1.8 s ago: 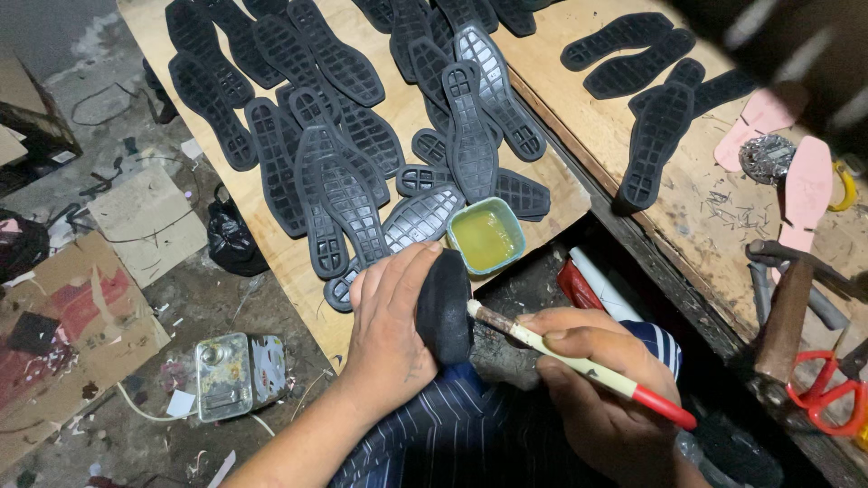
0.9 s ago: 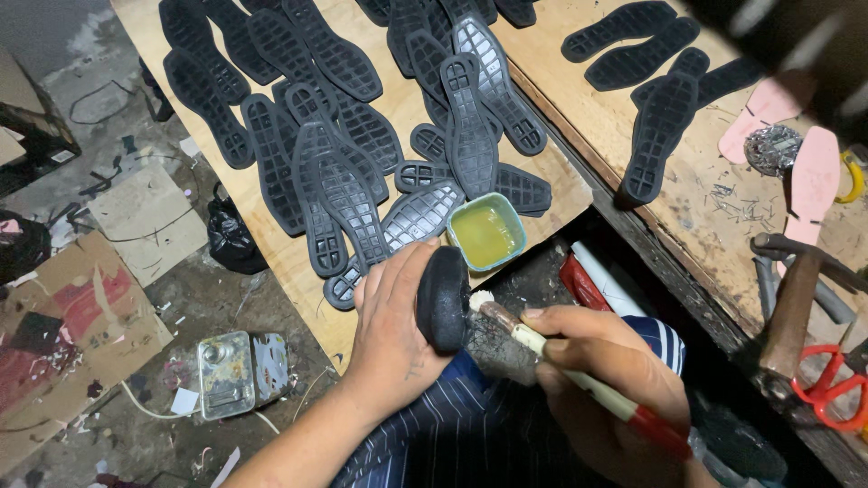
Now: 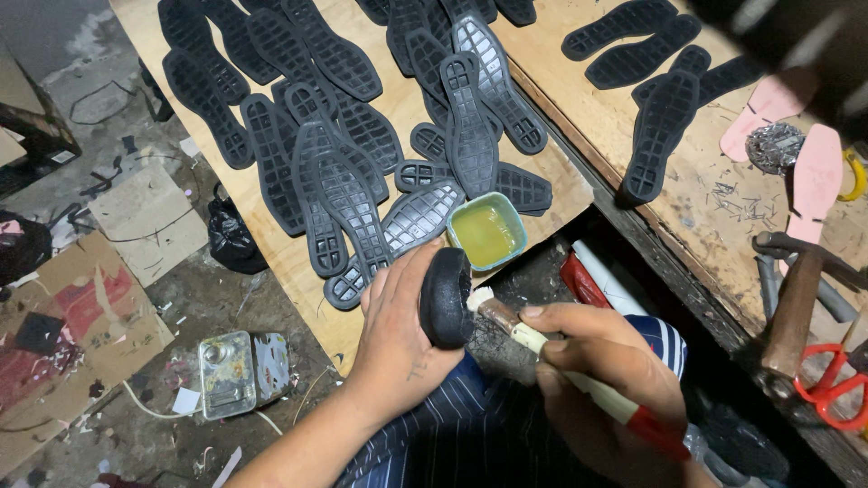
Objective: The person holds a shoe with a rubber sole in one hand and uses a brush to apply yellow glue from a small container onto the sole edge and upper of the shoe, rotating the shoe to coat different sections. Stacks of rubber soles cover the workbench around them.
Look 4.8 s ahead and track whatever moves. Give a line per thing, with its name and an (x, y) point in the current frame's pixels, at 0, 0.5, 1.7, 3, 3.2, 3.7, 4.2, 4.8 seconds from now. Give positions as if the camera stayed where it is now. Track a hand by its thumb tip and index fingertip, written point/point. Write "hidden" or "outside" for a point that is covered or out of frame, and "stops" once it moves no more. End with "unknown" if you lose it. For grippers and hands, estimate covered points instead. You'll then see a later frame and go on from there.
black shoe with brown-trimmed strap and pink underside: (445, 301) (447, 299) (451, 300) (463, 310) (462, 310) (458, 307) (452, 301) (417, 295)
glue brush with cream handle and red tip: (576, 375) (568, 378) (552, 384) (589, 338) (576, 349) (563, 358) (544, 359) (504, 231)
left hand: (458, 339)/(436, 241) (463, 333)/(440, 241) (479, 334)/(458, 261) (475, 358)/(462, 260) (472, 358)/(456, 257) (468, 355)/(453, 255) (466, 352)/(458, 265) (432, 333)/(389, 241)
right hand: (540, 372)/(561, 349) (537, 377)/(552, 348) (524, 379)/(535, 365) (558, 340)/(569, 319) (541, 345)/(559, 326) (532, 356)/(545, 334) (520, 370)/(525, 346) (496, 242)/(501, 231)

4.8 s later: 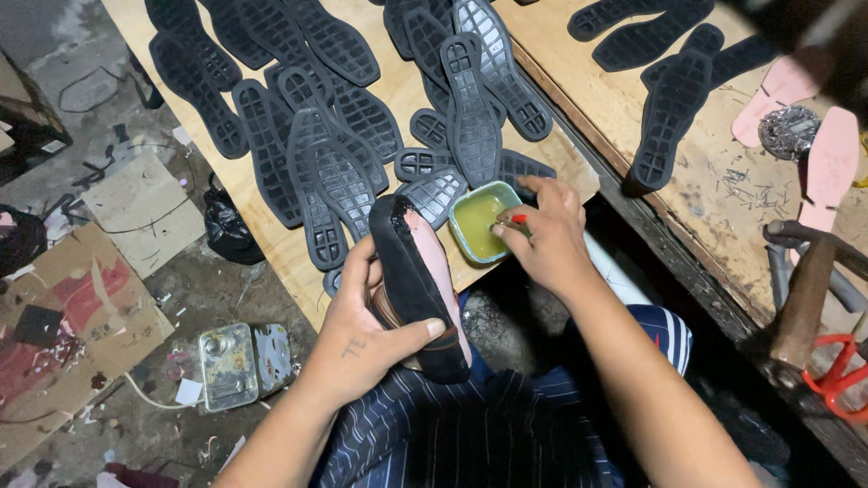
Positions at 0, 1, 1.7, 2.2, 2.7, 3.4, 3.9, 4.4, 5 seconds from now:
black shoe with brown-trimmed strap and pink underside: (419, 289) (471, 300) (469, 298) (466, 295) (461, 294) (463, 295) (459, 294) (443, 289) (380, 319)
glue brush with cream handle and red tip: (507, 221) (626, 286) (618, 291) (592, 308) (583, 319) (580, 308) (571, 315) (563, 276) (518, 212)
left hand: (435, 328)/(390, 233) (477, 362)/(461, 249) (472, 357)/(462, 243) (471, 352)/(459, 239) (471, 347)/(450, 232) (473, 347)/(453, 232) (470, 340)/(447, 230) (451, 327)/(435, 223) (324, 266)/(385, 264)
right hand: (499, 233)/(505, 222) (601, 291)/(609, 261) (581, 290)/(592, 268) (553, 298)/(568, 277) (543, 312)/(558, 289) (547, 305)/(560, 278) (542, 315)/(551, 294) (536, 287)/(535, 264) (509, 225)/(512, 215)

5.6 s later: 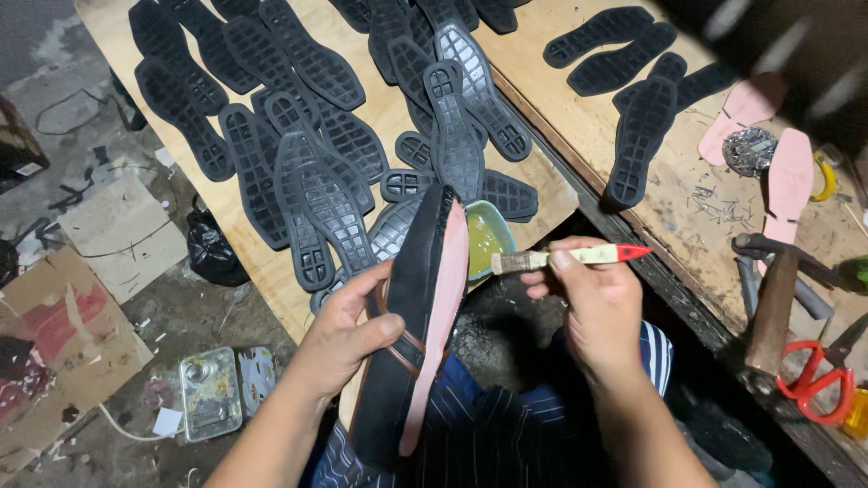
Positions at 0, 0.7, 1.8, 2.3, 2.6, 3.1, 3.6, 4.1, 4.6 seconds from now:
black shoe with brown-trimmed strap and pink underside: (411, 325) (437, 321) (439, 320) (437, 318) (437, 317) (435, 317) (441, 316) (439, 314) (436, 309)
glue brush with cream handle and red tip: (567, 258) (600, 256) (578, 272) (567, 290) (560, 295) (556, 312) (556, 304) (548, 315) (545, 327)
left hand: (399, 321)/(412, 269) (434, 351)/(436, 269) (438, 347)/(435, 265) (441, 336)/(438, 257) (442, 330)/(438, 256) (434, 316)/(434, 256) (441, 318)/(440, 258) (436, 309)/(437, 255) (435, 303)/(434, 252)
right hand: (563, 252)/(555, 245) (576, 256)/(582, 236) (552, 274)/(556, 252) (543, 290)/(546, 270) (535, 298)/(540, 276) (531, 311)/(526, 293) (531, 307)/(534, 285) (525, 315)/(527, 294) (517, 326)/(520, 308)

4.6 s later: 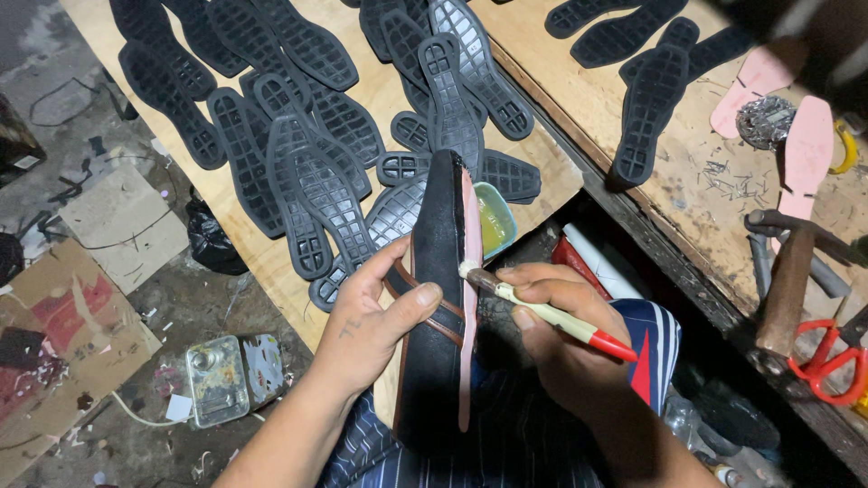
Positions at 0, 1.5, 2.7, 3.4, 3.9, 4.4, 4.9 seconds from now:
black shoe with brown-trimmed strap and pink underside: (437, 297) (427, 289) (437, 285) stops
glue brush with cream handle and red tip: (548, 313) (601, 267) (561, 297) (560, 343) (552, 343) (544, 349) (560, 354)
left hand: (434, 291)/(433, 238) (396, 277)/(416, 239) (408, 298)/(419, 238) (428, 308)/(415, 242) stops
right hand: (520, 313)/(522, 294) (569, 262)/(573, 245) (525, 309)/(524, 290) (513, 333)/(525, 316) (507, 331)/(517, 312) (503, 345)/(507, 321) (517, 351)/(519, 324)

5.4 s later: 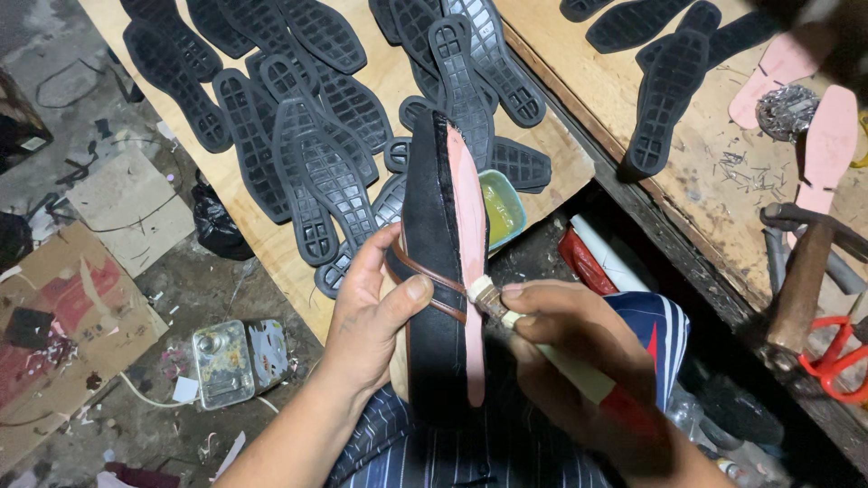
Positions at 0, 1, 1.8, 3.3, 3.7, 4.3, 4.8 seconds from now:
black shoe with brown-trimmed strap and pink underside: (441, 266) (438, 266) (436, 261) (437, 269) (436, 272) (447, 277) (414, 268)
glue brush with cream handle and red tip: (560, 361) (579, 326) (560, 340) (534, 376) (537, 370) (547, 380) (562, 228)
left hand: (426, 280)/(420, 226) (424, 284)/(416, 228) (427, 284)/(411, 223) (416, 265)/(413, 229) (417, 265)/(415, 231) (418, 291)/(429, 229) (357, 304)/(397, 239)
right hand: (518, 351)/(528, 323) (527, 326)/(542, 303) (515, 330)/(531, 312) (495, 362)/(502, 347) (502, 361)/(509, 345) (511, 356)/(519, 343) (534, 237)/(535, 225)

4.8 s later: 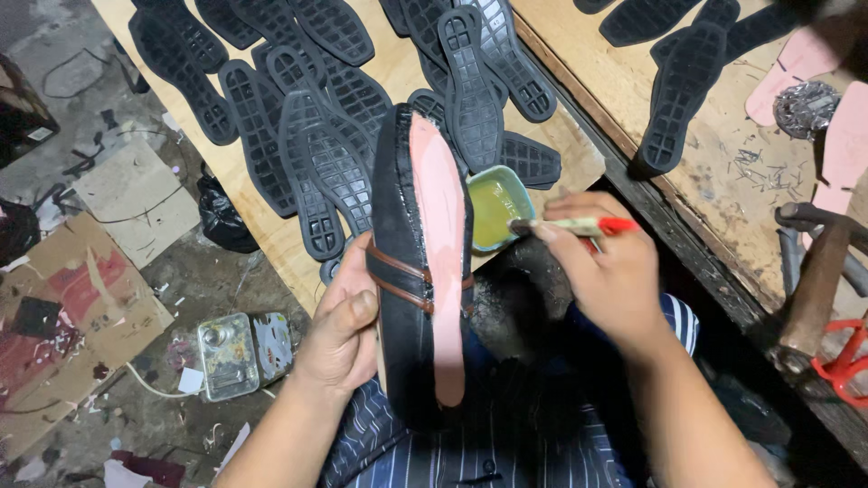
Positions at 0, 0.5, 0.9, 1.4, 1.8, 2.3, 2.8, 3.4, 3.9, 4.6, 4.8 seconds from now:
black shoe with brown-trimmed strap and pink underside: (422, 266) (368, 259) (426, 251) (453, 259) (448, 251) (447, 250) (446, 244) (440, 235) (447, 235) (441, 226) (438, 226)
glue brush with cream handle and red tip: (572, 226) (537, 205) (585, 256) (581, 319) (591, 344) (575, 364) (560, 372) (559, 390) (568, 363) (567, 373) (565, 379)
left hand: (364, 301)/(404, 236) (312, 280)/(379, 250) (396, 269)/(412, 230) (429, 274)/(433, 236) (425, 273)/(426, 230) (433, 281)/(423, 234) (430, 278)/(416, 226) (427, 267)/(410, 218) (434, 266)/(419, 216) (425, 254)/(411, 212) (421, 248)/(410, 210)
right hand: (543, 235)/(544, 222) (518, 214)/(527, 196) (563, 274)/(561, 251) (531, 324)/(544, 299) (531, 339)/(547, 319) (522, 347)/(543, 327) (513, 356)/(533, 331) (512, 371)/(523, 342) (519, 346)/(536, 320) (516, 361)/(531, 334) (517, 367)/(530, 340)

